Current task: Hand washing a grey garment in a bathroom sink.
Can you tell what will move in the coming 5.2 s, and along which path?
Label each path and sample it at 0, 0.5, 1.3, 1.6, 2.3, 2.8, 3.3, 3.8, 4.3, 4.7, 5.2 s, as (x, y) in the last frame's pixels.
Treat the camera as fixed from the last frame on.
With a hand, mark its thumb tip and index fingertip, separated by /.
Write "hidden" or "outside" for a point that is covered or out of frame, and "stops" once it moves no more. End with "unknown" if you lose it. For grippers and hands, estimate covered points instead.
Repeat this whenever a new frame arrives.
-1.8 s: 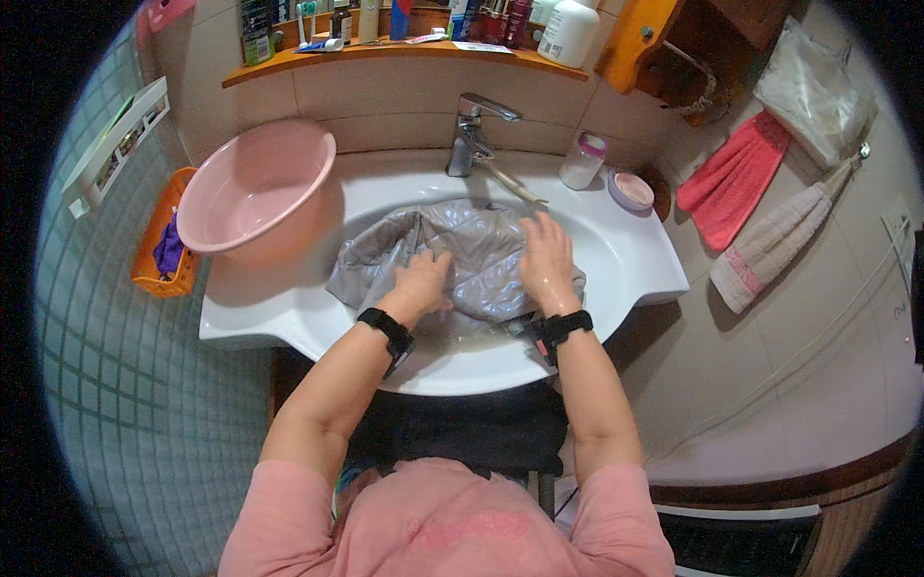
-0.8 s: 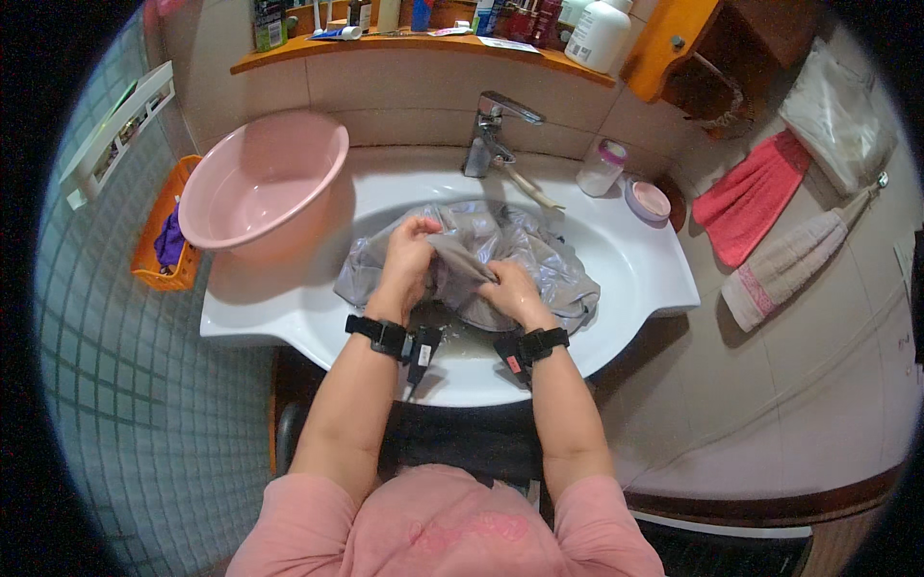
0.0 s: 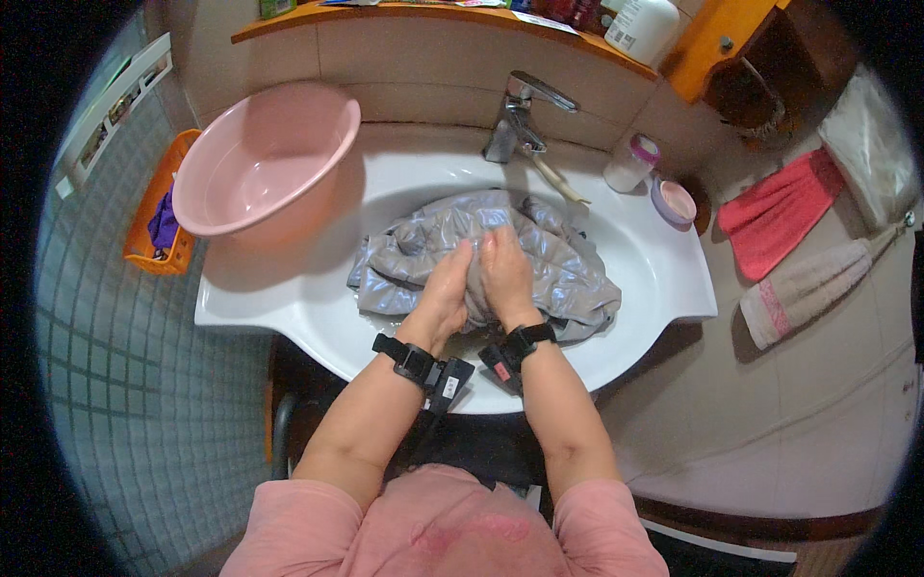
left hand: (462, 235)/(485, 240) (466, 240)/(458, 219) (462, 241)/(475, 246) (454, 238)/(472, 243) (489, 293)/(478, 255) (452, 231)/(458, 228) (461, 240)/(476, 246) (457, 235)/(476, 243) (452, 223)/(444, 220) (484, 288)/(467, 251) (453, 248)/(450, 224)
right hand: (482, 236)/(488, 237) (503, 258)/(502, 245) (485, 246)/(493, 243) (464, 246)/(476, 247) (525, 250)/(535, 240) (472, 266)/(474, 245) (481, 244)/(495, 238) (473, 247)/(477, 249) (464, 272)/(489, 229) (517, 247)/(527, 236) (491, 243)/(502, 215)

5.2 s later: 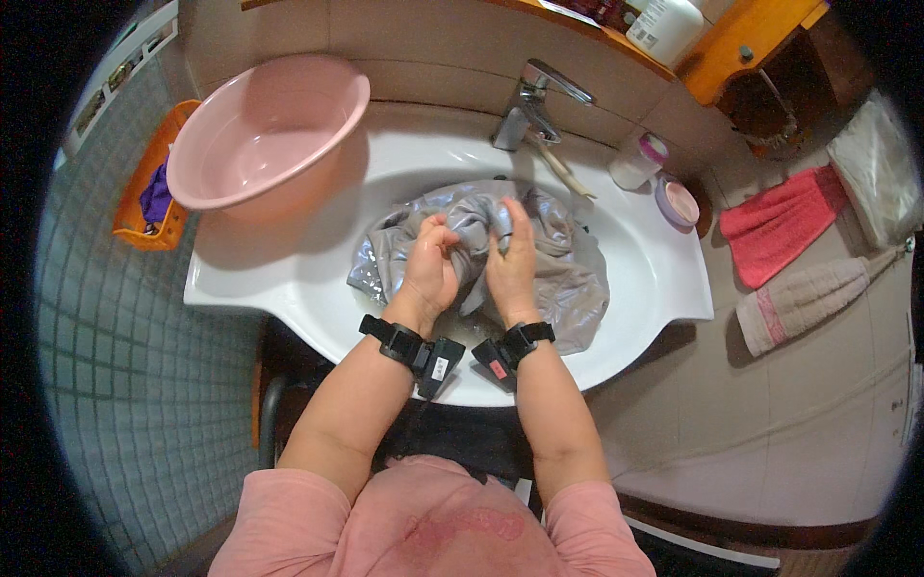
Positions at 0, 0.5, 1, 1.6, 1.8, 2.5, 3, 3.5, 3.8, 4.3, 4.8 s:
left hand: (458, 233)/(456, 207) (461, 212)/(474, 220) (454, 216)/(469, 227) (450, 250)/(465, 232) (457, 237)/(470, 211) (473, 225)/(468, 208) (456, 209)/(476, 220) (464, 212)/(476, 220) (493, 279)/(483, 210) (434, 214)/(443, 208) (457, 210)/(458, 196)
right hand: (497, 230)/(511, 202) (475, 225)/(488, 223) (469, 229)/(483, 233) (548, 222)/(578, 205) (486, 255)/(504, 213) (543, 229)/(550, 219) (484, 220)/(487, 222) (481, 222)/(487, 227) (563, 210)/(554, 216) (489, 239)/(528, 185) (489, 236)/(500, 221)

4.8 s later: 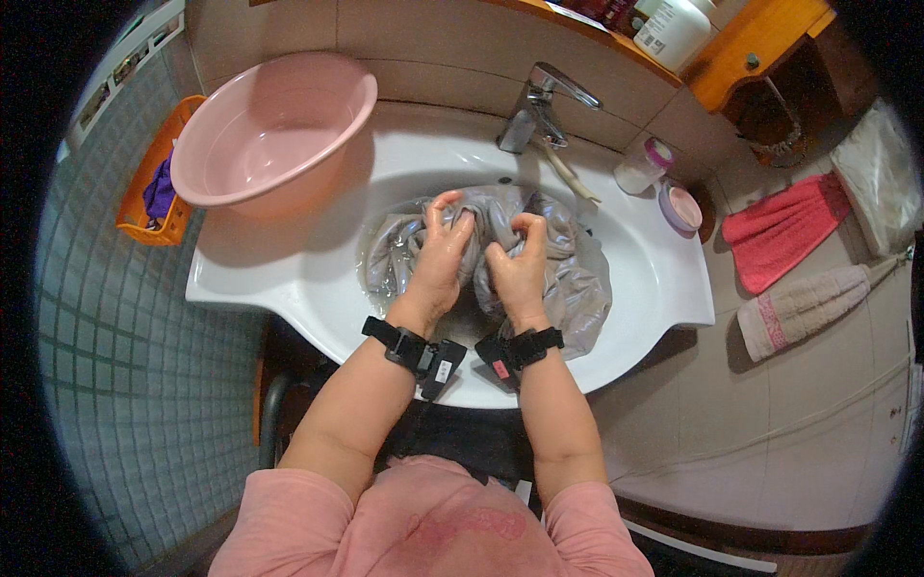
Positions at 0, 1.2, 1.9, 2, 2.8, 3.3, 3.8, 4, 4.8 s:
grey garment: (485, 251) (491, 257) (495, 252) (494, 251) (499, 256) (506, 257) (498, 255) (499, 255) (525, 264)
left hand: (463, 210)/(464, 196) (484, 213)/(490, 214) (463, 247)/(466, 243) (462, 233)/(471, 228) (450, 208)/(473, 219) (474, 253)/(454, 222) (413, 191)/(425, 197) (442, 196)/(441, 197) (458, 212)/(476, 225)
right hand: (495, 238)/(506, 223) (509, 229)/(532, 201) (541, 234)/(543, 220) (532, 230)/(541, 213) (451, 223)/(468, 232) (590, 216)/(574, 205) (454, 284)/(474, 228) (482, 275)/(484, 250) (473, 225)/(473, 230)

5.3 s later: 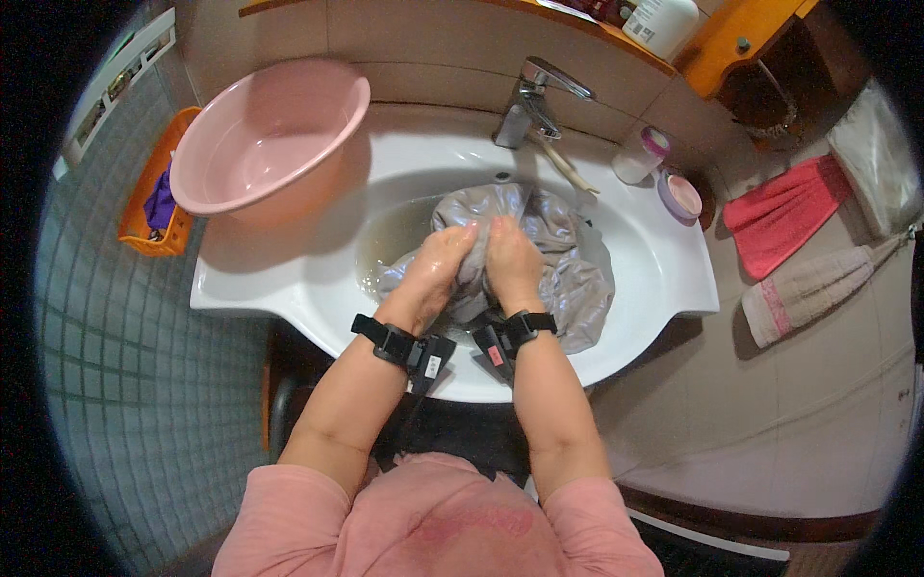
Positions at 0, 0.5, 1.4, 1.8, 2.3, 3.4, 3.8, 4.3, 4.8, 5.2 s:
left hand: (473, 222)/(483, 238) (440, 241)/(445, 220) (459, 250)/(450, 215) (448, 207)/(447, 210) (455, 218)/(475, 226) (482, 247)/(446, 201) (451, 225)/(447, 200) (444, 209)/(465, 216) (460, 217)/(477, 225) (444, 202)/(434, 191)
right hand: (493, 221)/(496, 229) (566, 214)/(574, 218) (499, 242)/(495, 232) (475, 232)/(486, 213) (471, 222)/(478, 228) (482, 254)/(487, 230) (492, 241)/(499, 234) (456, 227)/(466, 234) (488, 218)/(496, 227) (456, 267)/(464, 225)

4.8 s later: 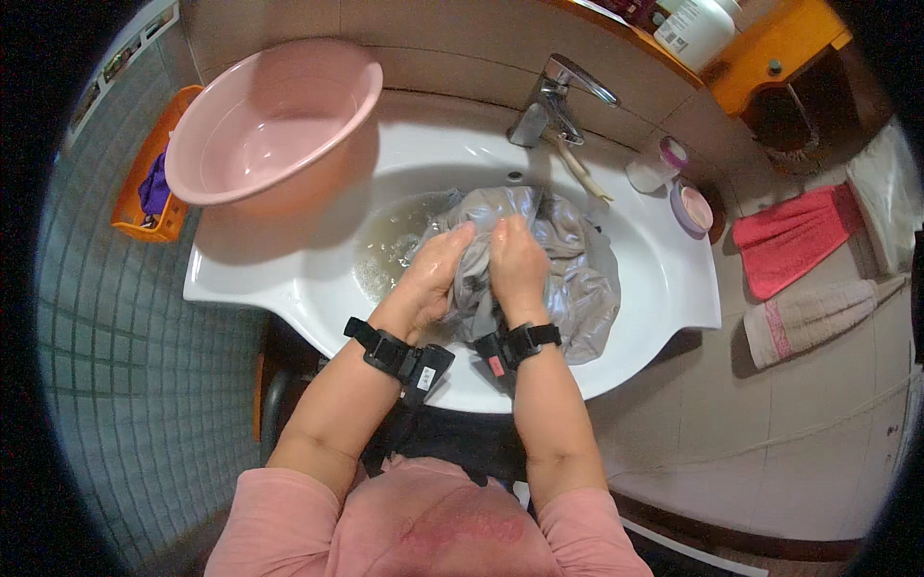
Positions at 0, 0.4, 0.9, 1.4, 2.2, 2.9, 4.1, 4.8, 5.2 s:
grey garment: (520, 271) (508, 267) (498, 267) (520, 272) (492, 264) stops
left hand: (468, 218)/(485, 227) (453, 203)/(442, 189) (442, 209)/(442, 185) (454, 217)/(476, 227) (384, 170)/(385, 175) (501, 245)/(493, 215) (485, 211)/(478, 207) (485, 213)/(496, 222) (494, 221)/(507, 235)
right hand: (496, 220)/(504, 230) (460, 269)/(471, 226) (503, 244)/(506, 238) (467, 224)/(480, 231) (494, 282)/(523, 233) (506, 264)/(532, 214) (527, 248)/(537, 231) (494, 258)/(508, 245) (518, 231)/(519, 236)

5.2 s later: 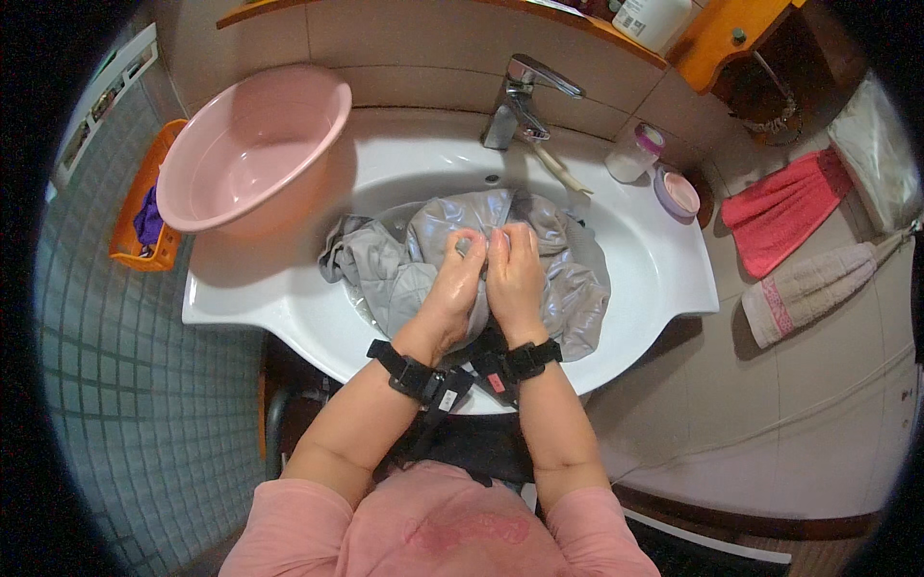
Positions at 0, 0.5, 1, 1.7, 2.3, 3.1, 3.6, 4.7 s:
left hand: (472, 224)/(487, 237) (470, 214)/(482, 228) (407, 183)/(402, 185) (482, 223)/(481, 222) (471, 216)/(489, 226) (496, 234)/(478, 195) (463, 220)/(454, 212) (504, 250)/(492, 239)
right hand: (496, 231)/(499, 236) (508, 227)/(514, 232) (519, 267)/(524, 233) (525, 247)/(532, 228) (487, 234)/(497, 236) (527, 254)/(533, 233) (503, 261)/(520, 248) (507, 232)/(511, 240)

